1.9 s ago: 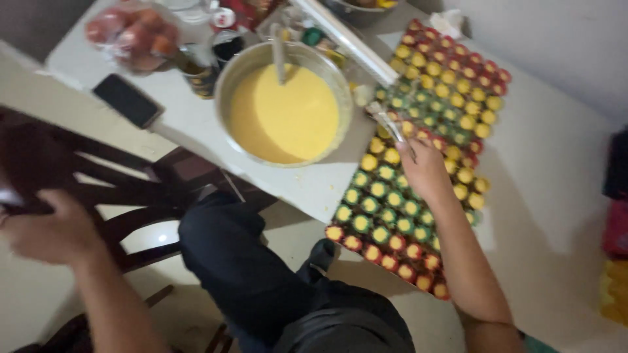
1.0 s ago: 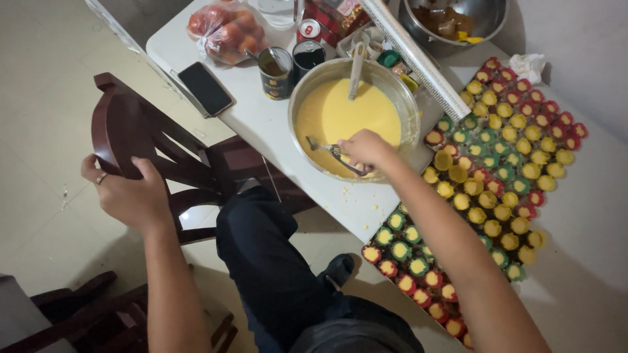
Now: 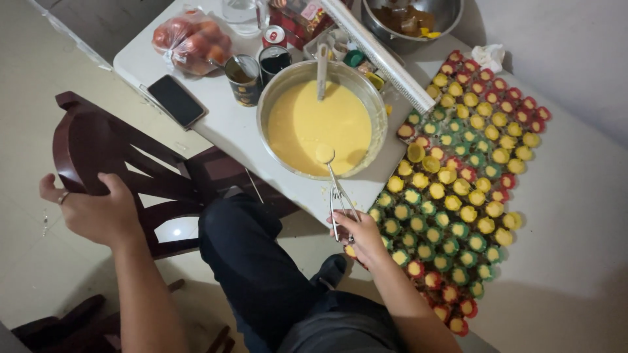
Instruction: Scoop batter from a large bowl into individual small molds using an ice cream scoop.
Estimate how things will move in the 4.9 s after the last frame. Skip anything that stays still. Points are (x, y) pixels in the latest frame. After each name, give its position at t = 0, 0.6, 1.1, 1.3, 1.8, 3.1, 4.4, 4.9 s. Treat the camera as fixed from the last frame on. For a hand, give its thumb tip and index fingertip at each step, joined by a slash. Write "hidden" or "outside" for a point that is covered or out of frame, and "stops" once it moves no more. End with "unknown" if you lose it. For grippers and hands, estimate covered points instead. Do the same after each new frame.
metal ice cream scoop: (336, 191) (337, 197) (338, 201) (331, 206) (333, 203) (362, 197) (453, 186) (452, 185)
left hand: (103, 190)/(53, 181) (104, 193)/(51, 184) (103, 193)/(51, 184) (105, 192)/(49, 184) (105, 193)/(53, 183) (88, 187)/(68, 190) (91, 191)/(92, 201) (95, 191)/(96, 200)
right hand: (336, 216)/(333, 216) (335, 221)/(332, 221) (335, 225)/(330, 228) (336, 226)/(327, 227) (352, 215)/(324, 220) (382, 208)/(354, 211) (455, 199)/(448, 217) (453, 201)/(449, 219)

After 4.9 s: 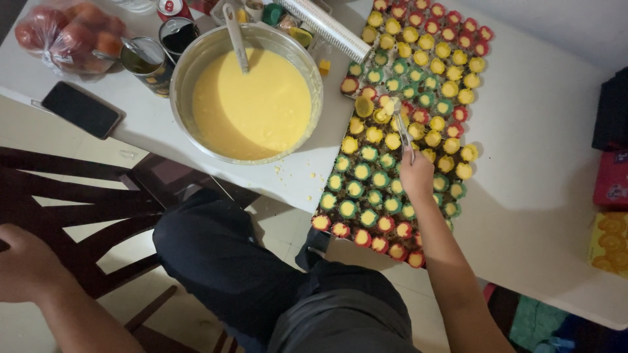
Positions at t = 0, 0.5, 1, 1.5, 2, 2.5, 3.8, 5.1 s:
metal ice cream scoop: (403, 131) (402, 141) (402, 142) (384, 125) (379, 123) (380, 121) (380, 122) (289, 138)
left hand: (9, 242)/(17, 249) (9, 240)/(15, 249) (7, 240)/(14, 250) (6, 239)/(14, 250) (5, 242)/(8, 251) (4, 244)/(2, 251) outside outside
right hand: (407, 147)/(407, 167) (409, 152)/(397, 161) (413, 150)/(393, 153) (389, 144)/(388, 146) (385, 139)/(392, 148) (386, 138)/(391, 151) (385, 140)/(393, 152) (290, 143)/(303, 127)

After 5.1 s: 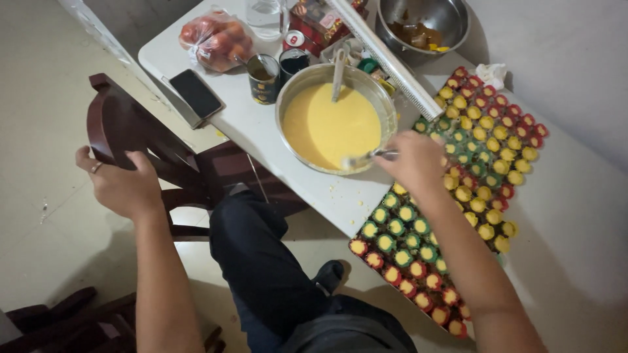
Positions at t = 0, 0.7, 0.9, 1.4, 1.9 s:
metal ice cream scoop: (375, 155) (328, 160) (335, 159) stops
right hand: (375, 159)/(388, 150) (322, 136)/(339, 148) (339, 134)/(349, 156) (450, 205)/(433, 200) (479, 343)/(460, 333)

